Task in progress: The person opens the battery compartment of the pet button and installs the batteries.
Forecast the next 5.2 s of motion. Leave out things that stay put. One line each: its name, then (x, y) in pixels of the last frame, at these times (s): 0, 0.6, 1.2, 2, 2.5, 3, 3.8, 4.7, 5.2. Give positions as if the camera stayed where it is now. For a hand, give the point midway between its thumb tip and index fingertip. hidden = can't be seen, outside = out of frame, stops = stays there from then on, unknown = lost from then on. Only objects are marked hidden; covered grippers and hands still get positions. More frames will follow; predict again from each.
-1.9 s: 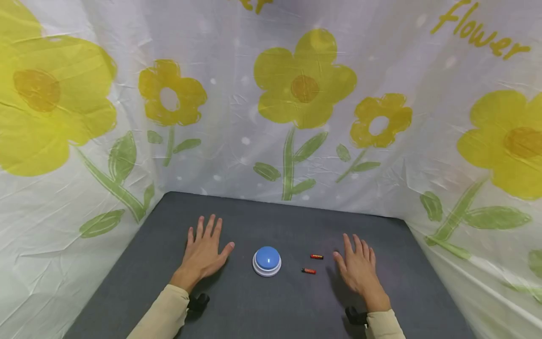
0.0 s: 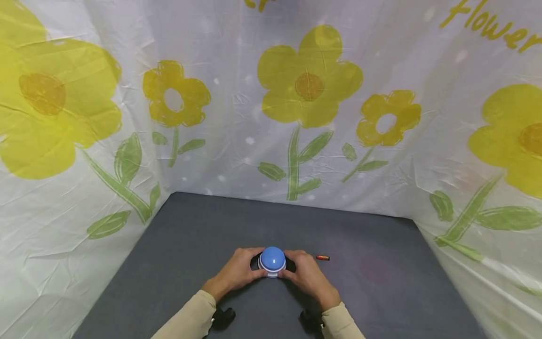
blue and white pet button: (272, 261) (272, 254) (275, 238) (273, 234) (273, 238) (270, 244) (266, 257) stops
white battery cover: hidden hidden hidden hidden (276, 232) (271, 236) (267, 250) stops
left hand: (263, 260) (261, 253) (262, 236) (258, 228) (258, 232) (256, 238) (252, 254) stops
right hand: (275, 263) (276, 254) (282, 240) (279, 239) (279, 237) (277, 241) (272, 255) (273, 253) (262, 249)

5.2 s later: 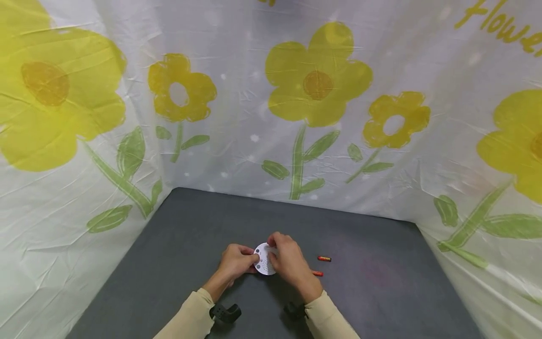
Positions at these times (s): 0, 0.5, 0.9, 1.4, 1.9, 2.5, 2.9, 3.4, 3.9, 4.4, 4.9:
white battery cover: (268, 251) (267, 252) (267, 251) (266, 252) (290, 241) (349, 259) (354, 272) (355, 274) (356, 274) stops
right hand: (264, 249) (262, 249) (262, 249) (259, 247) (285, 236) (343, 254) (351, 267) (351, 270) (339, 256) (322, 257) (317, 258)

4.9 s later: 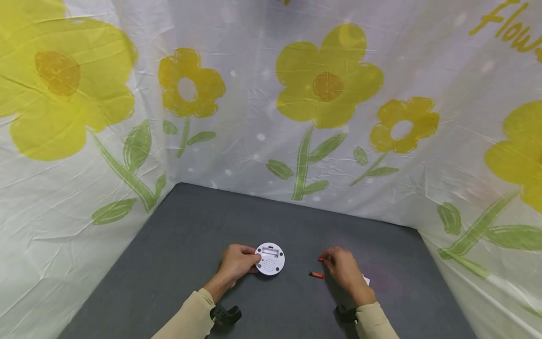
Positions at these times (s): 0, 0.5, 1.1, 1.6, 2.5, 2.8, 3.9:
red and black battery: (324, 260) (319, 250) (296, 239) (278, 246) (270, 250) stops
right hand: (319, 260) (313, 250) (291, 240) (273, 245) (265, 250) (270, 243) (272, 250)

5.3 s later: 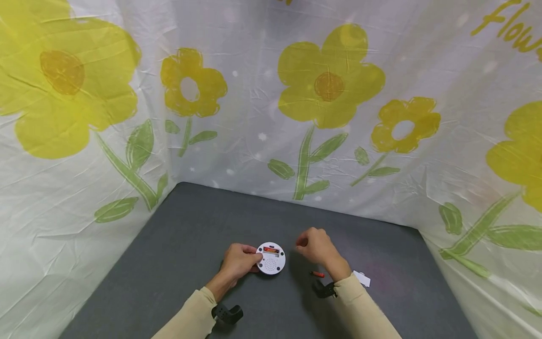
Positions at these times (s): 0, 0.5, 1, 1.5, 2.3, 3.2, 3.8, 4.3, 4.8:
red and black battery: (318, 274) (318, 274) (316, 274) (315, 274) (293, 252) (269, 251) (268, 252) (269, 251) hidden
right hand: (291, 246) (305, 260) (309, 270) (309, 271) (288, 253) (265, 251) stops

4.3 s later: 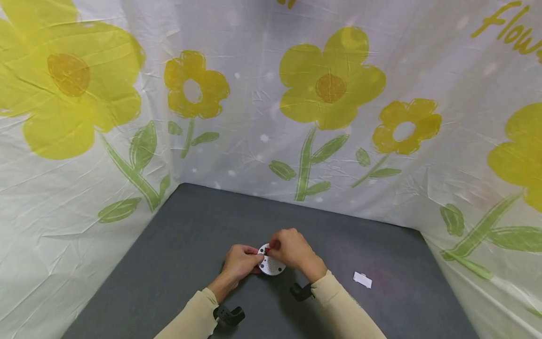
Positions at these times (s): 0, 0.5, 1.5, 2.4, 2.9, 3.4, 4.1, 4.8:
white battery cover: (362, 280) (362, 280) (362, 280) (362, 280) (362, 280) (361, 279) (359, 278) (347, 262)
right hand: (265, 249) (266, 249) (266, 248) (311, 247) (334, 256) (347, 272) (356, 278) (342, 263)

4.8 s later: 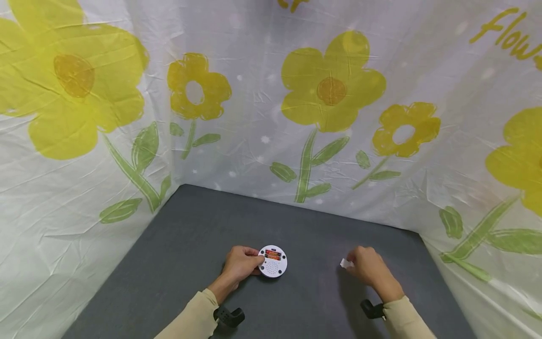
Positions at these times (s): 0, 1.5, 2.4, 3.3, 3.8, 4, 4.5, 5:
white battery cover: (347, 264) (290, 242) (275, 248) (271, 251) stops
right hand: (342, 265) (285, 243) (268, 249) (267, 251) (268, 248) (271, 244) (274, 253) (274, 253)

